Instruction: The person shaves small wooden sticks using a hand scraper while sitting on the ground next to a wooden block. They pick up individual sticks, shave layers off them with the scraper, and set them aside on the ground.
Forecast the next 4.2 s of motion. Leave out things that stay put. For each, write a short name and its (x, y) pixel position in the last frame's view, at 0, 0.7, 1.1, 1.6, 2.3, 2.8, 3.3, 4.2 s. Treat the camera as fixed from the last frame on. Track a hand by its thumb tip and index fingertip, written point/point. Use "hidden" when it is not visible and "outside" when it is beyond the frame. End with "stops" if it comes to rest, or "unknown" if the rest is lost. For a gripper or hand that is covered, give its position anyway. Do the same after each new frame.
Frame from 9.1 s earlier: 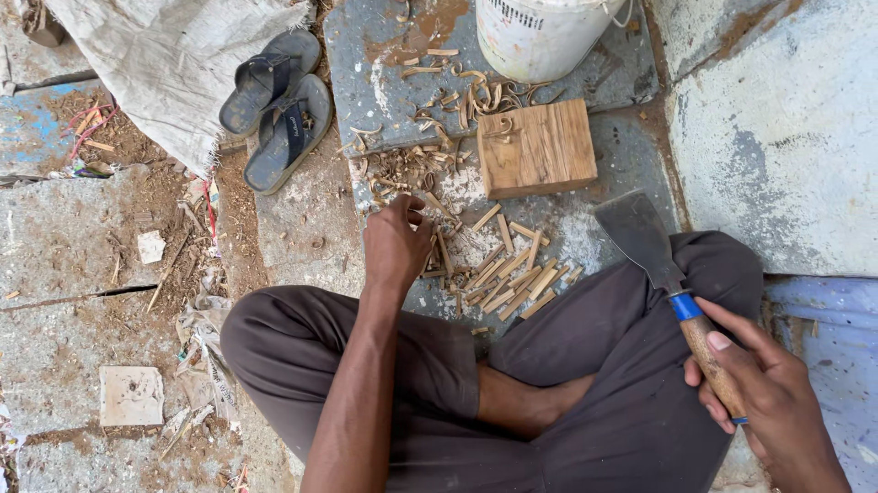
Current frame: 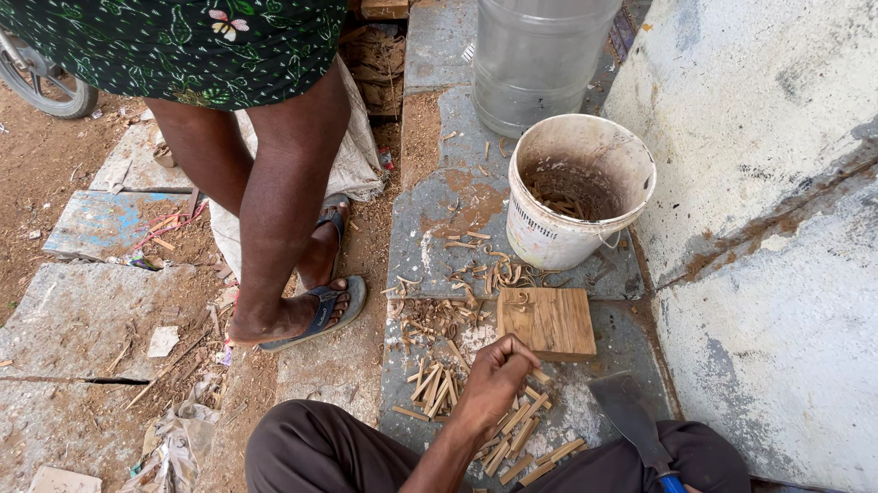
hand scraper with wooden handle and blue collar: (656, 459) (665, 473) (667, 474) (669, 476) (671, 482) stops
small wooden stick: (538, 374) (515, 354) (524, 369) (525, 374) (528, 382) (509, 359) (527, 376) hidden
left hand: (523, 367)/(533, 368) (509, 347)/(506, 335) (512, 357)/(516, 342) (515, 359)/(504, 355) (521, 355)/(533, 357) (530, 371)/(523, 356) (527, 368)/(546, 350) (529, 458)/(518, 441)
right hand: (673, 483)/(661, 460) outside/(678, 469) outside/(683, 476) outside outside outside outside outside

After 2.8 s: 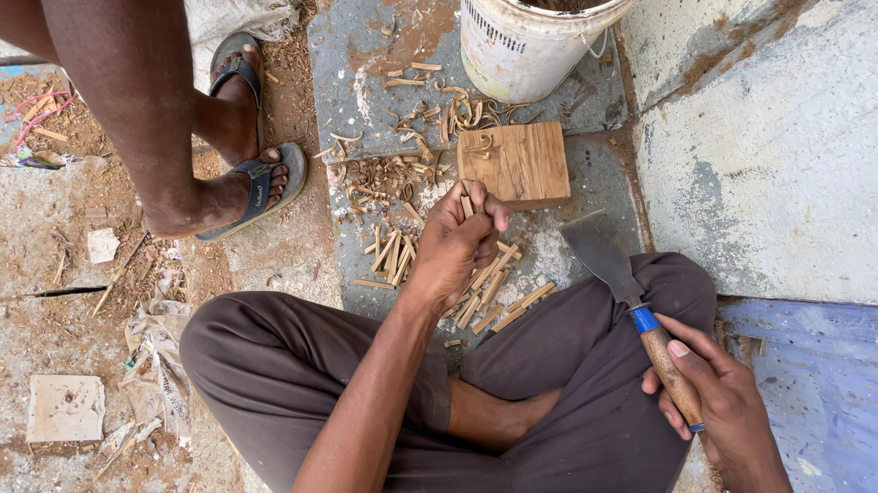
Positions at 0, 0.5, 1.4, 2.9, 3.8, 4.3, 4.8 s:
small wooden stick: (468, 208) (489, 224) hidden hidden hidden hidden hidden
left hand: (492, 218)/(483, 202) (488, 216)/(509, 191) (497, 303)/(485, 288) (517, 274)/(521, 264) (518, 309)/(518, 308) (526, 250)/(534, 222) (531, 236)/(531, 218)

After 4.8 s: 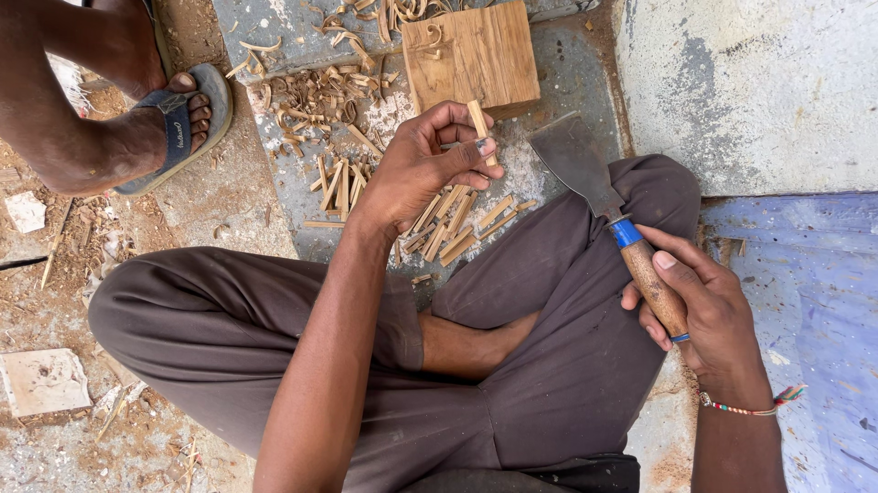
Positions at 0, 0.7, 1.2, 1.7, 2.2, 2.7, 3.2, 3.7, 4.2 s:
hand scraper with wooden handle and blue collar: (615, 216) (613, 218) (612, 216) (613, 217) (604, 211) (602, 210) (599, 209) (598, 212) (570, 211)
small wooden stick: (481, 131) (488, 134) (478, 128) (471, 122) (445, 58) (442, 58) (439, 58) (418, 72) (422, 68)
left hand: (490, 146)/(489, 125) (495, 159)/(497, 131) (478, 132)/(473, 97) (465, 132)/(471, 106) (433, 78)/(430, 61) (380, 33)/(362, 43) (428, 68)/(428, 52) (409, 66)/(407, 66) (416, 62)/(414, 68)

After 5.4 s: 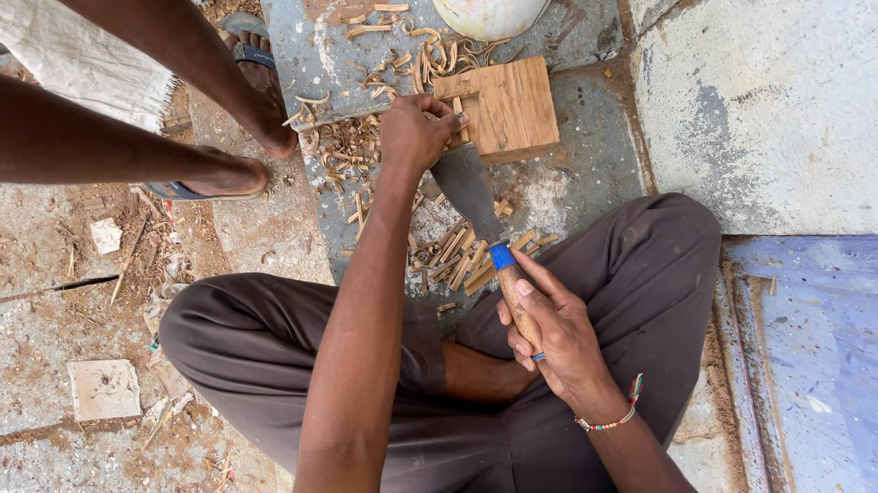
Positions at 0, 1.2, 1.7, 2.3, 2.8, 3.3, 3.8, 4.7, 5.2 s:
hand scraper with wooden handle and blue collar: (494, 241) (495, 243) (495, 243) (496, 244) (505, 227) (508, 221) (498, 231) (497, 258) (489, 240)
left hand: (464, 117)/(451, 124) (464, 118)/(450, 126) (464, 119)/(449, 125) (466, 118)/(451, 123) (474, 105)/(462, 109) (473, 122)/(455, 95) (472, 241)/(488, 204) (481, 266)/(487, 223) (471, 253)/(481, 209)
right hand: (521, 283)/(510, 250) (523, 284)/(511, 252) (523, 283)/(512, 251) (523, 283)/(512, 250) (536, 270)/(527, 240) (543, 259)/(526, 236) (528, 277)/(515, 234) (528, 302)/(514, 277) (515, 276)/(501, 253)

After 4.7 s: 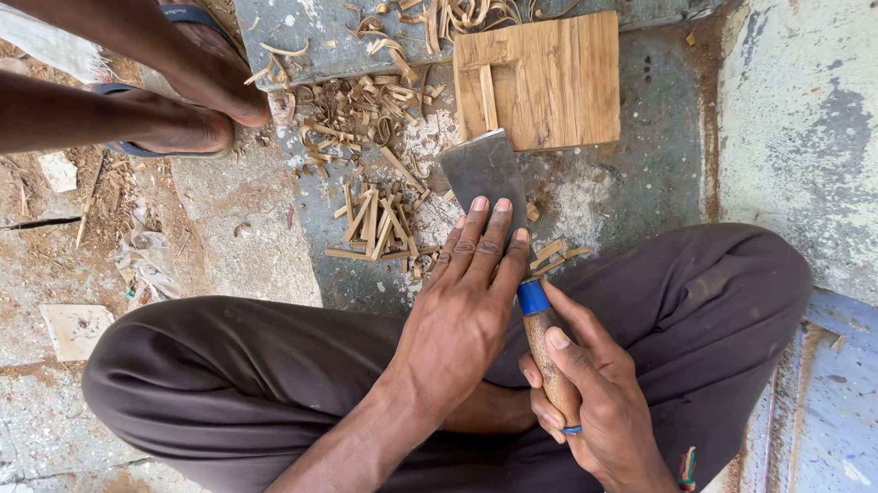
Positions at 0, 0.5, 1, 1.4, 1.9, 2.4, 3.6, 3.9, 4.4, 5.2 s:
hand scraper with wooden handle and blue collar: (524, 271) (516, 246) (513, 224) (506, 182) (541, 261) (523, 244) (548, 257) (530, 245) (513, 207) (712, 282)
small wooden stick: (488, 97) (488, 97) (488, 97) (488, 97) (488, 97) (488, 97) (488, 97) (488, 97) (488, 97) (486, 59)
left hand: (503, 284)/(517, 229) (491, 260)/(510, 206) (498, 231)/(509, 186) (480, 193)/(503, 144) (504, 268)/(531, 220) (494, 255)/(517, 207) (512, 259)/(539, 214) (498, 251)/(522, 204) (493, 209)/(506, 166) (497, 76)/(475, 56)
right hand: (558, 332)/(539, 287) (547, 303)/(527, 260) (543, 283)/(524, 238) (533, 243)/(516, 203) (573, 332)/(556, 273) (555, 312)/(536, 261) (576, 326)/(558, 269) (559, 311)/(542, 255) (542, 255)/(523, 214) (729, 359)/(722, 291)

